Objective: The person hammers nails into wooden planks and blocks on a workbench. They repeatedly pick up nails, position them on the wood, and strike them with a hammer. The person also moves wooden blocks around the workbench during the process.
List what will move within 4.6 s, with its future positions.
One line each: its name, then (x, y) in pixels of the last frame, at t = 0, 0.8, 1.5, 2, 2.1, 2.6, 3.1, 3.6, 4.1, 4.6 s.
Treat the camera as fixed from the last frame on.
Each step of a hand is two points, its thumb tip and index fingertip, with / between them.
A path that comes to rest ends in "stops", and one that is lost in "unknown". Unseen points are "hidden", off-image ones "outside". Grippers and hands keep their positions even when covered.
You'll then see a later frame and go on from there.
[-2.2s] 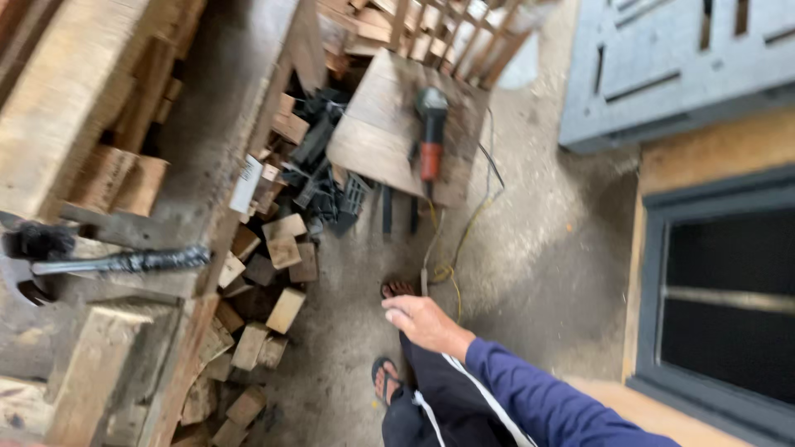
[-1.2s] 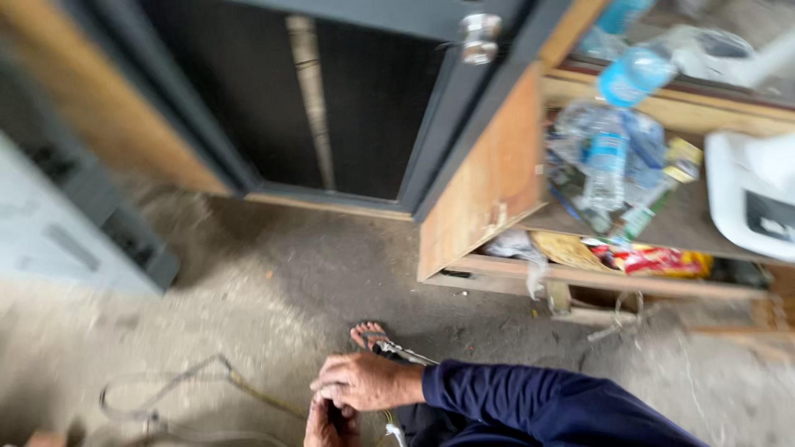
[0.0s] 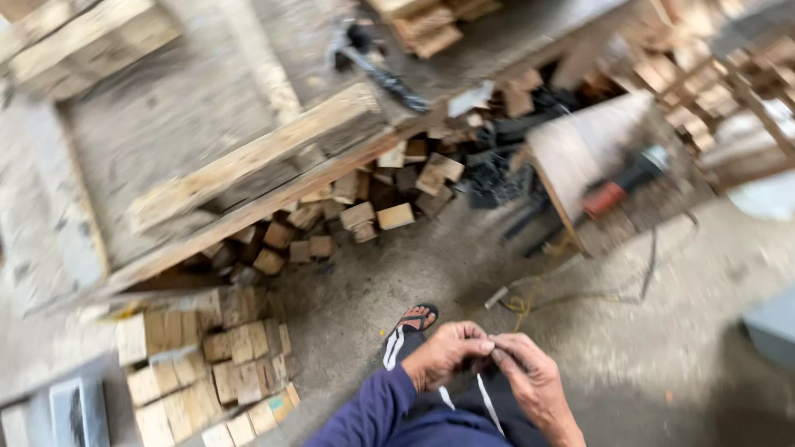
claw hammer: (373, 70) (373, 70) (364, 59) (367, 54) (367, 58) (405, 211) (374, 195) (387, 198) (394, 212) (423, 173)
handful of nails: (487, 348) (338, 194) hidden hidden hidden hidden hidden hidden hidden hidden
left hand: (490, 345)/(486, 347) (334, 194)/(338, 190) (324, 156)/(320, 155) (328, 162)/(324, 157) (329, 162)/(324, 156) (331, 162)/(327, 153) (332, 161)/(329, 150) (332, 161)/(328, 150) (333, 162)/(329, 151) (301, 167)/(297, 157)
right hand: (499, 355)/(493, 345) (359, 216)/(357, 208) (393, 93)/(398, 68) (395, 89)/(404, 79) (397, 104)/(406, 91) (396, 247)/(400, 250) (376, 222)/(384, 232) (384, 228)/(388, 231) (377, 241)/(384, 245) (408, 208)/(411, 214)

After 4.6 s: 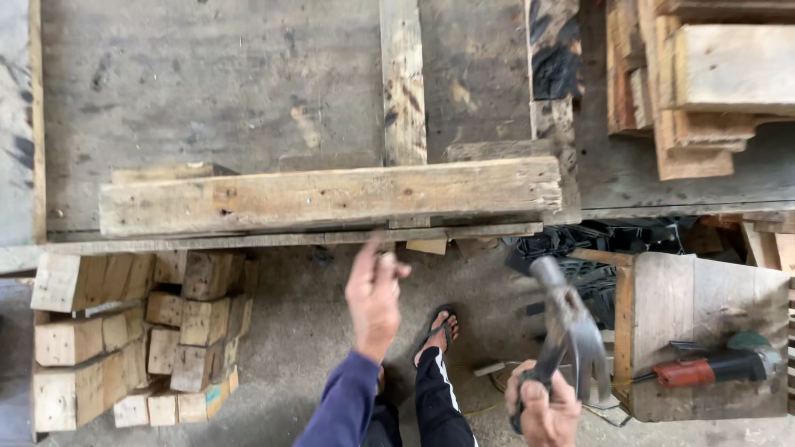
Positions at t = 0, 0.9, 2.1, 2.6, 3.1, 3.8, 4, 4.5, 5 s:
claw hammer: (563, 338) (535, 117) stops
weathered plank with blocks nailed on: (330, 196) (286, 192) outside outside outside outside stops
wooden block: hidden hidden outside outside outside outside (176, 100) (193, 158) (193, 158)
left hand: (388, 260)/(381, 237) (325, 135)/(327, 128) (125, 138)/(117, 141) (159, 150)/(154, 151) (159, 161)/(145, 154) (126, 141)/(128, 155) (109, 128)/(112, 142) (113, 130)/(113, 142) (107, 115)/(105, 131)
right hand: (528, 377)/(520, 371) (383, 229)/(355, 151) outside outside outside outside (217, 120)/(164, 57) outside outside

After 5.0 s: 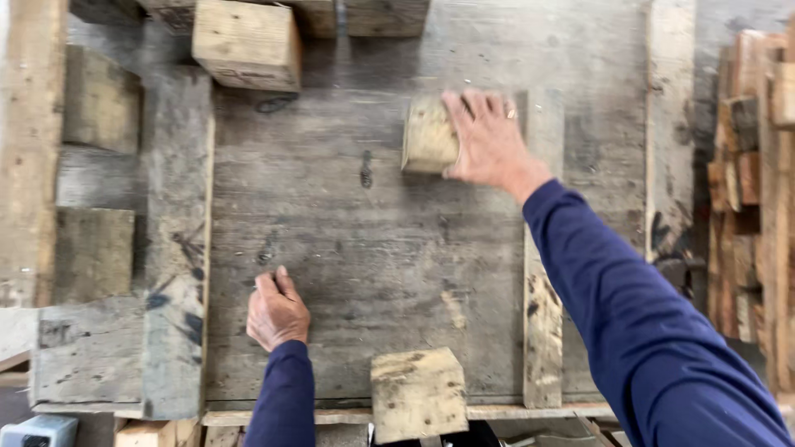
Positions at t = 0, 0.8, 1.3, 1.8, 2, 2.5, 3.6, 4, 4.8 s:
wooden block: (419, 394) (410, 403) (485, 418) (492, 401) stops
wooden block: (434, 134) (593, 372) (599, 408) (597, 407) (628, 389) stops
wooden block: (246, 45) (246, 45) (246, 45) (246, 45) (246, 45) (246, 45) (277, 358) (280, 422) hidden
left hand: (282, 270)/(273, 279) (399, 419)/(357, 365) (480, 429)/(449, 380) (428, 412)/(408, 390) (385, 375)/(367, 372) (329, 275)/(319, 283) (218, 374)/(227, 358) (256, 413)/(235, 402) (792, 422)/(763, 416)
right hand: (447, 178)/(446, 97) (605, 415)/(647, 363) (633, 426)/(630, 386) (638, 443)/(634, 393) (583, 440)/(594, 363) (235, 130)/(241, 49) (308, 389)/(300, 327) outside/(300, 389) outside

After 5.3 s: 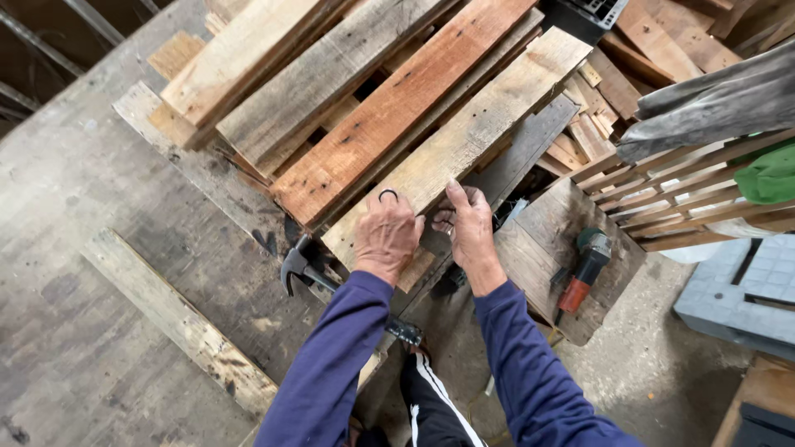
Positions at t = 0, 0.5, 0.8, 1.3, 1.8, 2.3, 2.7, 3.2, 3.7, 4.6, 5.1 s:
claw hammer: (323, 281) (323, 281) (323, 281) (323, 281) (323, 281) (323, 281) (323, 281) (335, 266) (416, 373) (421, 383) (418, 392)
handful of nails: hidden hidden hidden hidden hidden hidden hidden (304, 381) (310, 381) (349, 345) (339, 344)
pale wooden plank: (457, 147) (350, 291) (289, 416) outside outside outside outside outside stops
left hand: (424, 220)/(396, 212) (264, 357)/(241, 383) outside outside (368, 383)/(325, 354) (374, 376)/(313, 339) (372, 379)/(316, 342) (299, 384)/(298, 367) (310, 387)/(313, 369) (362, 350)/(359, 346) (369, 356)/(369, 348)
right hand: (455, 184)/(453, 191) (476, 212)/(458, 196) (411, 295)/(385, 278) (372, 354)/(391, 328) (399, 361)/(390, 309) (383, 367)/(341, 306) (387, 365)/(340, 307) (384, 310)/(388, 288) (445, 435)/(451, 425) outside outside

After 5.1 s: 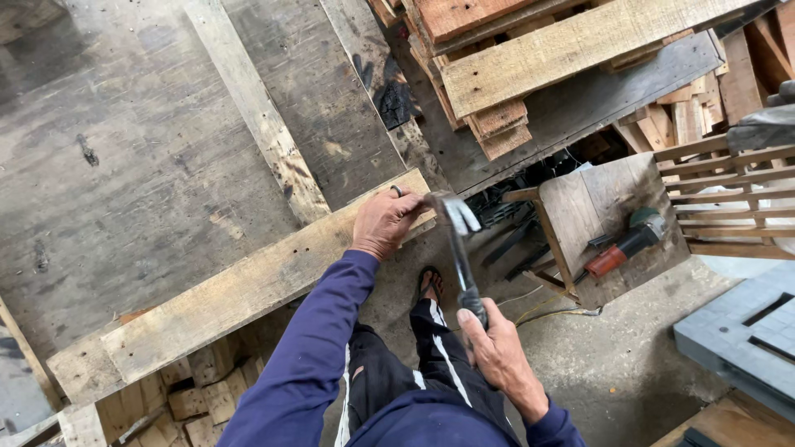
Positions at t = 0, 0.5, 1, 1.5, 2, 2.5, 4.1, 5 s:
claw hammer: (461, 255) (578, 261) (654, 382) (636, 335) (477, 247) (448, 249) (662, 287) (444, 240)
handful of nails: (402, 187) (392, 183) hidden hidden hidden (371, 186) (328, 205) (309, 248)
left hand: (427, 207)/(428, 202) (390, 193)/(394, 169) (370, 181)/(375, 170) (366, 178)/(371, 173) (368, 172)/(364, 149) (377, 190)/(374, 189) (335, 200)/(330, 193) (329, 197)/(329, 191)
right hand: (467, 316)/(467, 320) (503, 333)/(498, 319) (546, 360)/(528, 319) (508, 312)/(504, 289) (468, 296)/(467, 299) (456, 300)/(460, 309) (637, 308)/(580, 270) (450, 288)/(452, 298)

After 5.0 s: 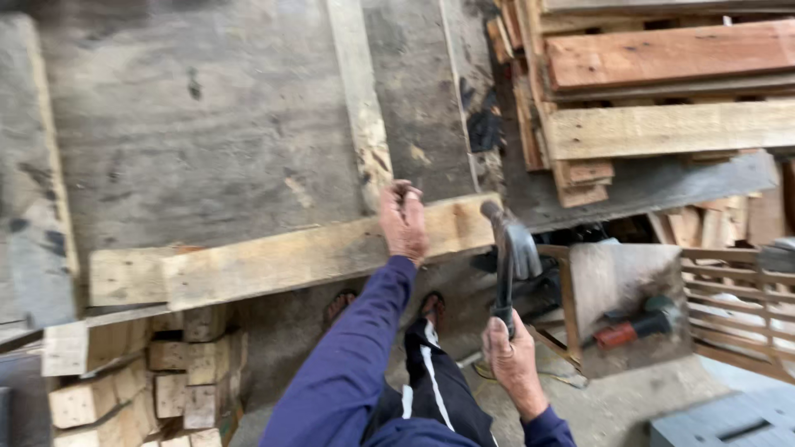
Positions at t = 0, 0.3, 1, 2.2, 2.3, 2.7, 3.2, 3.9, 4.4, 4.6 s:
claw hammer: (508, 267) (511, 253) (358, 315) (317, 350) (311, 356) (305, 367) (298, 326) (283, 314) (289, 309) (288, 310)
handful of nails: (383, 231) (374, 243) hidden hidden hidden hidden hidden hidden (195, 311) (204, 288)
wooden block: (128, 276) (128, 276) (133, 262) (152, 287) (150, 282) (146, 276) (143, 275) hidden hidden hidden
pale wooden plank: (330, 253) (330, 253) (330, 253) (337, 248) (337, 246) (333, 237) (327, 240) (323, 247) stops
left hand: (415, 192)/(416, 186) (359, 222)/(370, 220) (158, 288)/(84, 234) (210, 309)/(192, 233) (206, 305)/(193, 230) (203, 300)/(193, 226) (202, 299)/(191, 228) (195, 301)/(201, 287) (176, 297)/(181, 288) (182, 280)/(191, 280)
right hand: (495, 313)/(491, 323) (487, 322)/(486, 324) (374, 366)/(392, 362) (309, 394)/(319, 410) (302, 401)/(310, 416) (292, 411)/(299, 427) (284, 386)/(291, 389) (273, 368)/(277, 371) (281, 363)/(289, 368) (282, 363)/(291, 368)

